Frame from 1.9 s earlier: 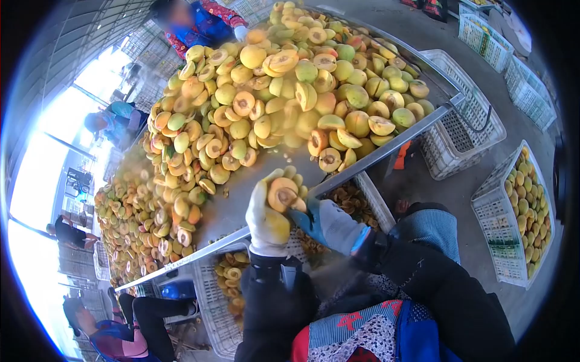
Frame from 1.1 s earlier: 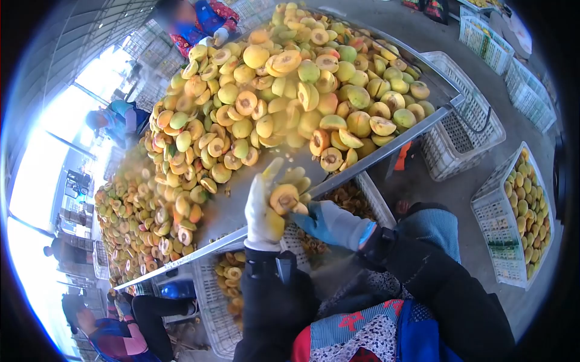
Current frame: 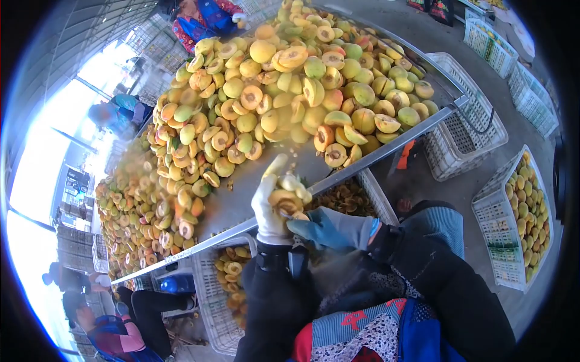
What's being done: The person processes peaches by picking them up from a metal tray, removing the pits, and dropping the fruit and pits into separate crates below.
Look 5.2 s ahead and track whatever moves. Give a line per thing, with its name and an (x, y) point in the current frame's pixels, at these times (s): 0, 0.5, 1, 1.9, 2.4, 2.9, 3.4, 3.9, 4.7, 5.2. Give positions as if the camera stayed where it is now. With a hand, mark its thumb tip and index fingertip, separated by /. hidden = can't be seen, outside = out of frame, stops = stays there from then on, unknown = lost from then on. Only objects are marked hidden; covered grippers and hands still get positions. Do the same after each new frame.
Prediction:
small pitting knife: (298, 215) (321, 222) (341, 178) (365, 149) (386, 124) (376, 124) (316, 174) (293, 184) (297, 200) (297, 198)
yellow peach half: (285, 204) (190, 243) hidden hidden hidden hidden hidden hidden hidden hidden
orange peach half: hidden hidden hidden hidden hidden hidden (266, 163) (276, 178) (284, 188) (285, 186)
left hand: (266, 174)/(285, 162) (199, 234)/(195, 227) (313, 181)/(310, 179) (313, 189)/(313, 175) (352, 123)/(345, 108) (306, 171)/(302, 157) (249, 158)/(265, 153) (262, 172)/(273, 159) (257, 176)/(285, 169) (257, 174)/(276, 162)
right hand: (290, 224)/(303, 239) (322, 231)/(333, 224) (337, 187)/(351, 183) (357, 158)/(372, 156) (373, 133)/(375, 134) (364, 134)/(366, 135) (312, 185)/(323, 177) (290, 193)/(298, 180) (291, 210)/(292, 208) (291, 206)/(291, 209)

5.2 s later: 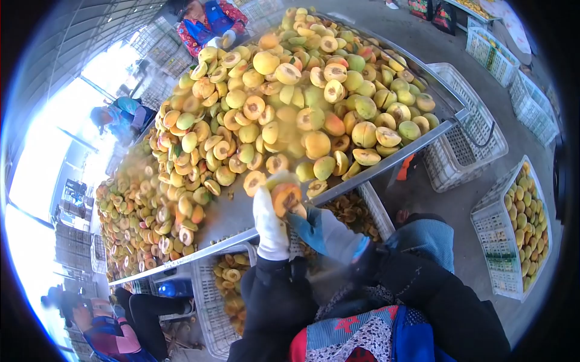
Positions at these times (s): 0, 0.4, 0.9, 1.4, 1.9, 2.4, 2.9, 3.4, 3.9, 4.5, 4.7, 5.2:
small pitting knife: (297, 211) (295, 219) (298, 222) (304, 222) (294, 227) (312, 221) (303, 211) (294, 203) (287, 214) (287, 223) (283, 219) (319, 228)
orange peach half: (285, 199) (286, 206) (294, 211) (301, 209) (286, 221) (186, 257) hidden hidden hidden hidden hidden hidden
yellow peach half: (255, 184) (255, 184) (255, 184) (255, 184) (255, 184) (255, 184) (269, 186) (272, 196) (276, 203) (282, 206) (284, 208) (200, 257)
left hand: (258, 188)/(277, 175) (257, 189)/(288, 189) (276, 186)/(300, 198) (282, 188)/(305, 196) (263, 195)/(286, 208) (187, 248)/(185, 250) (270, 184)/(259, 171) (243, 186)/(264, 173) (250, 190)/(273, 182) (258, 190)/(282, 190) (259, 187)/(285, 189) (206, 242)/(206, 242)
right hand: (291, 219)/(291, 221) (287, 226)/(297, 248) (292, 227)/(302, 249) (292, 231)/(304, 249) (290, 242)/(305, 264) (311, 232)/(326, 224) (301, 222)/(313, 209) (292, 219)/(300, 204) (281, 222)/(293, 218) (279, 228)/(289, 250) (287, 226)/(302, 250) (320, 236)/(331, 228)

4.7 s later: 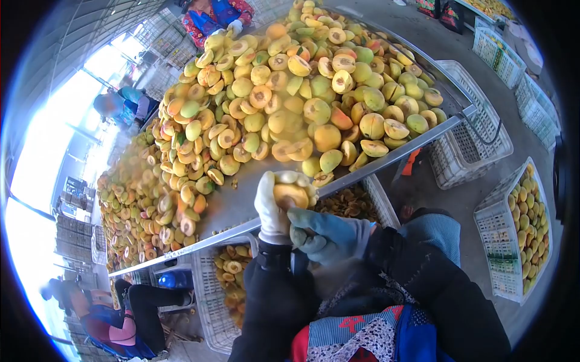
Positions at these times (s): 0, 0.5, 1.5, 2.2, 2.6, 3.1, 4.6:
small pitting knife: (290, 208) (325, 219) (299, 198) (296, 197) (293, 198) (299, 202) (299, 215)
yellow peach half: (291, 196) (201, 248) hidden hidden hidden hidden hidden
yellow peach half: hidden hidden (265, 176) (274, 191) (281, 189) (286, 190) (289, 202)
left hand: (265, 174)/(292, 178) (208, 232)/(207, 232) (270, 175)/(264, 165) (244, 178)/(272, 170) (256, 178)/(274, 168) (264, 183)/(275, 165) (270, 182)/(286, 170)
right hand: (294, 215)/(308, 241) (326, 228)/(337, 220) (301, 205)/(305, 188) (296, 212)/(304, 203) (291, 209)/(299, 206) (288, 212)/(287, 224) (289, 223)/(287, 226)

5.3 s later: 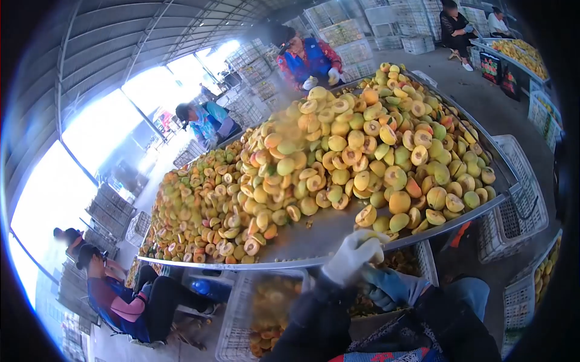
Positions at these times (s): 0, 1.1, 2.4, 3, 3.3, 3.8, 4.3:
small pitting knife: hidden (366, 280) (393, 234) (384, 237) (374, 246) (370, 249) (367, 261)
yellow peach half: (372, 254) (356, 262) hidden hidden hidden hidden hidden
yellow peach half: hidden hidden (375, 226) (362, 230) (364, 235) (363, 237) (368, 247)
left hand: (376, 242)/(385, 241) (351, 238)/(359, 230) (368, 220)/(366, 209) (351, 217)/(359, 210) (343, 220)/(364, 217) (345, 228)/(361, 222) (362, 229)/(373, 239)
right hand: (364, 269)/(371, 290) (361, 287)/(365, 286) (388, 243)/(393, 243) (378, 245)/(386, 242) (370, 255)/(379, 248) (362, 252)/(362, 253) (356, 277)/(360, 273)

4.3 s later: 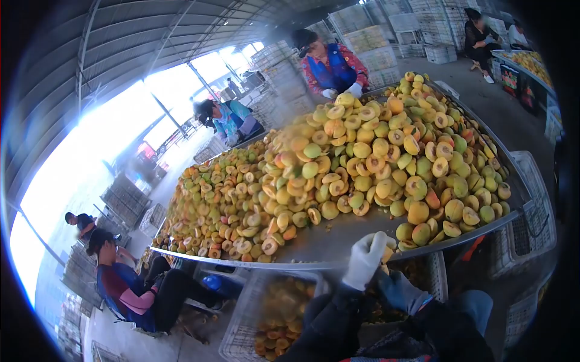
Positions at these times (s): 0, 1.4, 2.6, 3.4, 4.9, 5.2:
left hand: (382, 236)/(392, 246) (388, 241)/(401, 254) (406, 223)/(403, 217) (388, 241)/(390, 229) (363, 224)/(387, 229) (374, 226)/(385, 233)
right hand: (372, 282)/(376, 279) (381, 280)/(384, 297) (391, 290)/(398, 283) (405, 290)/(410, 279) (376, 260)/(377, 275) (382, 262)/(381, 282)

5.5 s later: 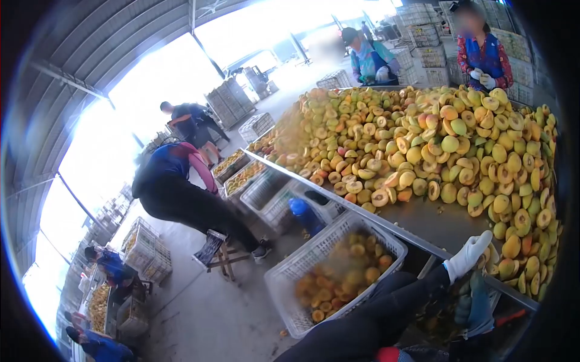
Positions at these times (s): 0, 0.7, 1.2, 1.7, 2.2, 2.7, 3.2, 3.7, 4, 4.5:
small pitting knife: hidden hidden (477, 275) (478, 290) (483, 281) (488, 270) (492, 259) (484, 263) (481, 266) (486, 262)
yellow peach half: (485, 258) (486, 261) (480, 246) hidden hidden hidden hidden hidden hidden hidden
yellow peach half: hidden hidden hidden hidden hidden (499, 249) (489, 244) (486, 249) (486, 251) (484, 245)
left hand: (490, 232)/(489, 259) (490, 232)/(493, 257) (481, 216)/(494, 234) (392, 234)/(388, 231) (510, 262)/(524, 250) (496, 255)/(503, 238) (488, 225)/(496, 228) (481, 227)/(492, 232) (485, 233)/(491, 233) (481, 221)/(493, 230)
right hand: (476, 275)/(467, 293) (476, 280)/(467, 289) (470, 283)/(472, 278) (472, 298)/(479, 301) (469, 302)/(475, 300) (471, 303)/(476, 302) (486, 266)/(492, 265) (476, 269)/(485, 267) (475, 267)/(472, 265) (481, 267)/(484, 270)

